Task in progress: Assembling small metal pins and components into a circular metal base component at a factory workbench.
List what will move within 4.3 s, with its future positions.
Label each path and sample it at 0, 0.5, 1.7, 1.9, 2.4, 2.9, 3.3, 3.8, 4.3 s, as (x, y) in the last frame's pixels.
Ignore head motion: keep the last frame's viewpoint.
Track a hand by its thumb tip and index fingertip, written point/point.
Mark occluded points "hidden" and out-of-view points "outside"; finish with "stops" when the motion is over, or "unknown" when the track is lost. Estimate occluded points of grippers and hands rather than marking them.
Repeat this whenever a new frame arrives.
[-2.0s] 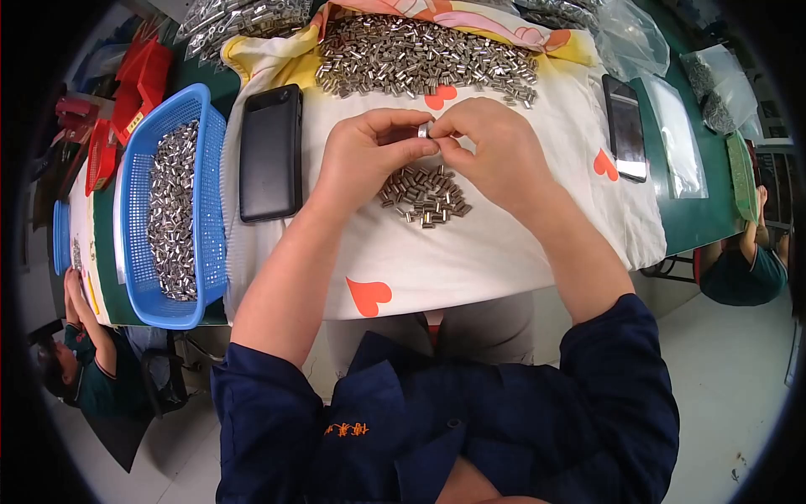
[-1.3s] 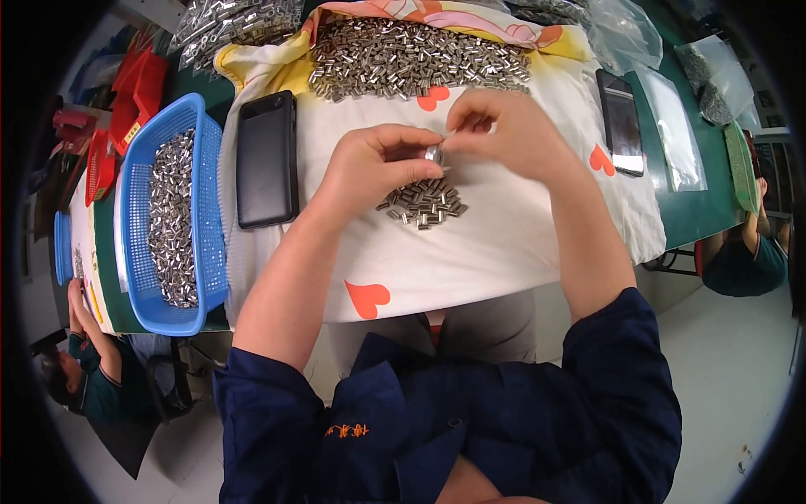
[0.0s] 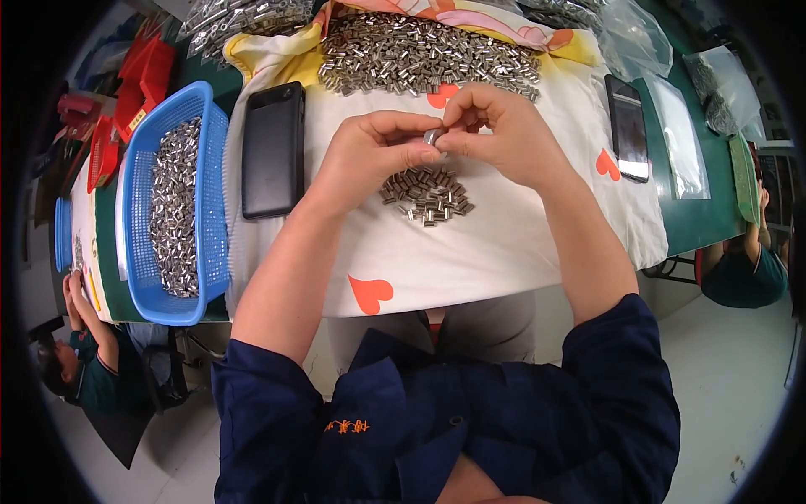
round metal disc with center hole: (433, 139) (422, 129) (500, 168) stops
handful of small metal pins: (427, 194) (427, 194) (400, 210) (416, 232) (404, 228) (432, 250) (416, 237) (430, 246) (441, 273)
left hand: (431, 150)/(435, 123) (392, 124)/(417, 97) (498, 147)/(506, 118) (373, 259)/(381, 233) (414, 285)/(432, 279) (420, 264)/(441, 260) (430, 260)/(452, 258) (443, 256)/(478, 261) (439, 253)/(471, 246)
right hand: (447, 140)/(447, 127) (459, 108)/(448, 101) (386, 200)/(383, 173) (406, 232)/(389, 212) (400, 224)/(397, 192) (423, 234)/(414, 228) (404, 227)/(408, 193) (422, 231)/(421, 217) (432, 257)/(433, 246)

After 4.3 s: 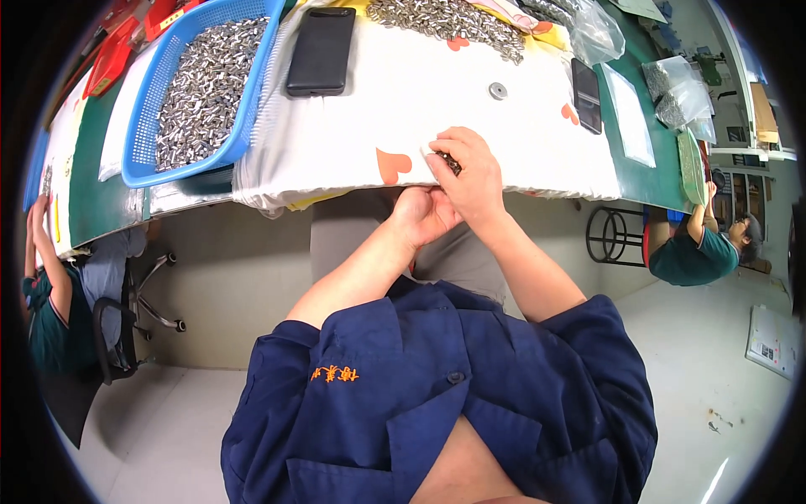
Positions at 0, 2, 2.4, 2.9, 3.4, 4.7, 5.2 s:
round metal disc with center hole: (497, 91) (497, 91) (497, 91) (484, 90) (471, 90) (456, 59) (459, 61)
left hand: (434, 166)/(462, 162) (140, 56)/(160, 43) (433, 75)/(434, 65) (488, 104)/(491, 97) (471, 100)/(470, 94) (449, 71)/(452, 56) (453, 71)/(455, 58)
right hand: (436, 157)/(438, 147) (579, 345)/(572, 334) (690, 471)/(662, 472) (575, 88)/(568, 72) (505, 63)/(500, 51) (464, 70)/(463, 67) (468, 61)/(468, 55)

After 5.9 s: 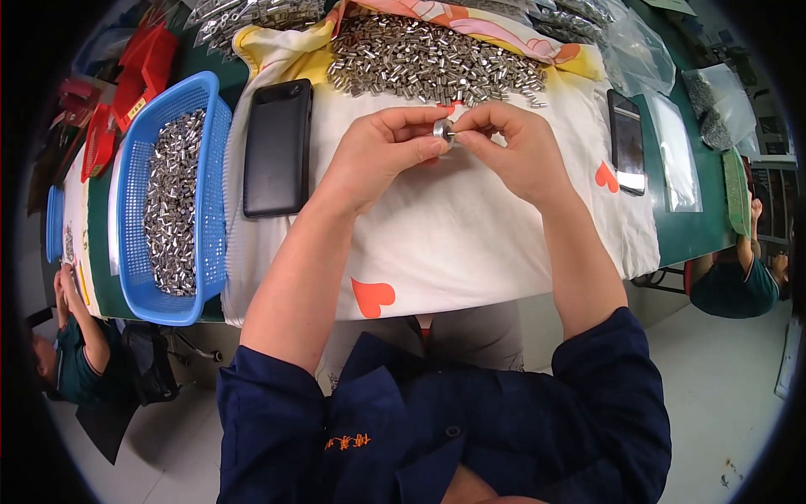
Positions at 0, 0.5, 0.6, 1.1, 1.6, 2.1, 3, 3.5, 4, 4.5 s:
round metal disc with center hole: (443, 131) (443, 134) (446, 136) (463, 161) (444, 131) (444, 133) (460, 157) (440, 133) (443, 135) (456, 153)
small metal pin: (452, 132) (448, 136) (448, 143) (447, 176) (447, 208) stops
small metal pin: hidden hidden hidden (464, 106) (452, 129) (443, 154) (426, 199) stops
left hand: (439, 143)/(443, 116) (438, 145)/(443, 118) (439, 149)/(445, 123) (453, 175)/(461, 145) (442, 141)/(447, 113) (440, 144)/(441, 117) (452, 169)/(460, 140) (441, 139)/(444, 112) (441, 145)/(442, 117) (450, 165)/(456, 138)
right hand: (463, 139)/(460, 131) (460, 138)/(457, 133) (459, 139)/(459, 136) (481, 114)/(477, 104) (467, 134)/(462, 127) (461, 139)/(459, 130) (478, 113)/(475, 107) (465, 134)/(459, 126) (465, 139)/(463, 132) (488, 110)/(484, 104)

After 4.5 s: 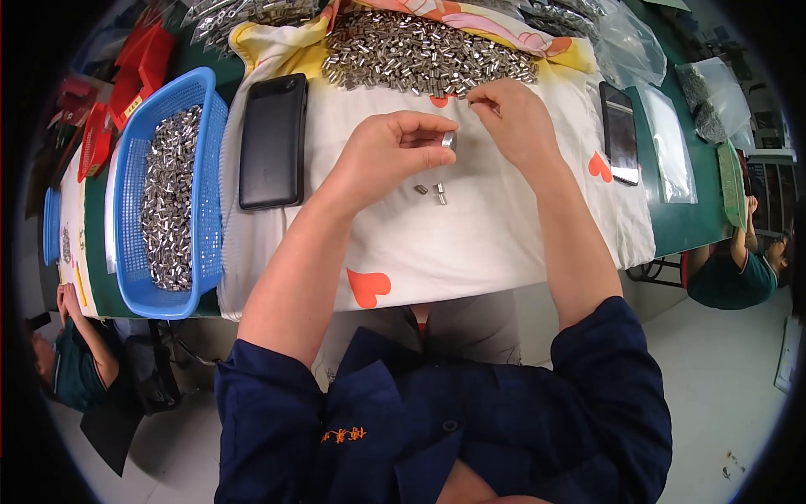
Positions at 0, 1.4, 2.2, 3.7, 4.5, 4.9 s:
round metal disc with center hole: (450, 141) (450, 150) (430, 125) (427, 122) (443, 150) (475, 195)
left hand: (444, 157)/(449, 131) (445, 164)/(450, 139) (428, 136)/(431, 108) (426, 133)/(428, 106) (445, 164)/(446, 139) (470, 212)/(480, 185)
right hand: (481, 104)/(477, 98) (480, 102)/(477, 95) (453, 130)/(450, 123) (453, 127)/(447, 119) (467, 108)/(463, 96) (448, 47)/(461, 26)

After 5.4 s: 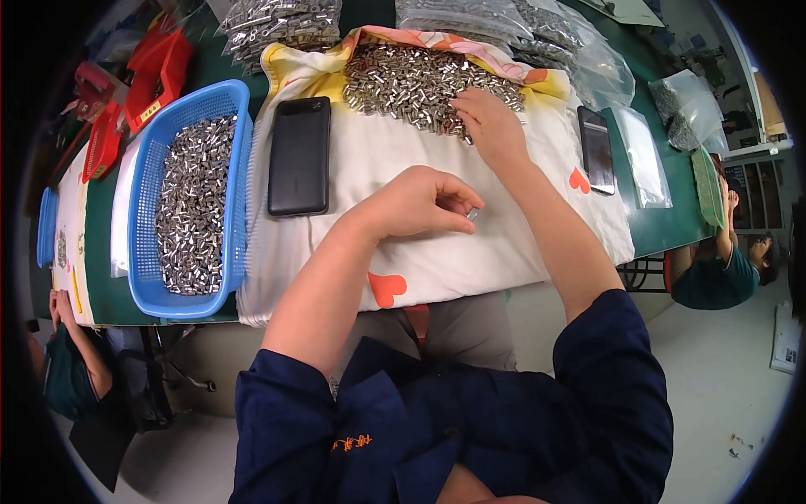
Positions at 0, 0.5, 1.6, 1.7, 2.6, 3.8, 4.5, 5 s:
round metal disc with center hole: (472, 214) (456, 166) (439, 144) (440, 147) (433, 148) (436, 149) (438, 172) (448, 219)
left hand: (467, 231)/(475, 210) (455, 176)/(458, 157) (436, 155)/(439, 130) (438, 158)/(440, 137) (435, 160)/(432, 137) (441, 161)/(439, 139) (435, 184)/(439, 160) (443, 233)/(455, 211)
right hand: (462, 112)/(455, 101) (472, 92)/(468, 85) (458, 150)/(457, 144) (458, 151)/(455, 147) (454, 151)/(452, 144) (446, 152)/(452, 159) (568, 88)/(571, 87) (621, 67)/(624, 59)

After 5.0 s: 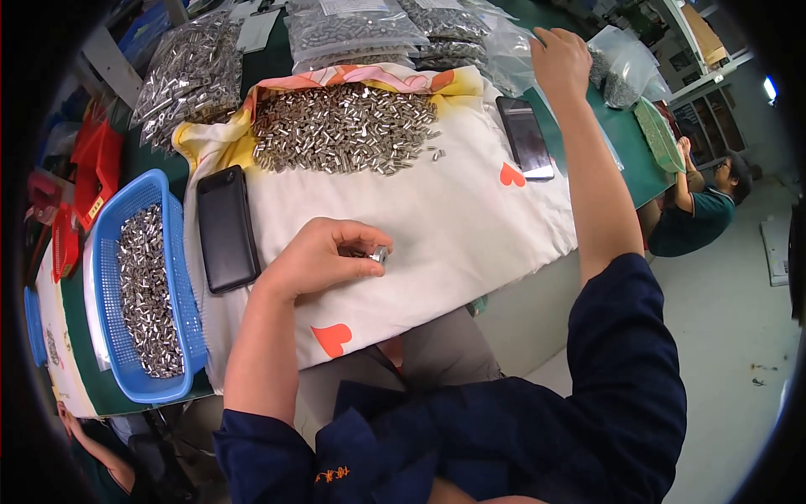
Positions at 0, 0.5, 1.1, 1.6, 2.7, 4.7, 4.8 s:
round metal disc with center hole: (379, 256) (381, 233) (354, 185) (350, 182) (371, 212) (356, 192) (360, 196)
small metal pin: hidden (383, 167) (370, 168) (355, 181) (367, 245) hidden hidden
left hand: (377, 271)/(385, 246) (378, 253)/(388, 228) (354, 196)/(353, 170) (352, 192)/(350, 167) (371, 235)/(377, 207) (359, 205)/(353, 183) (361, 207)/(358, 184)
right hand: (533, 43)/(535, 34) (397, 166)/(398, 160) (378, 161)/(377, 161) (367, 180)/(364, 175) (382, 173)/(384, 168) (376, 196)/(374, 187) (377, 193)/(376, 187)

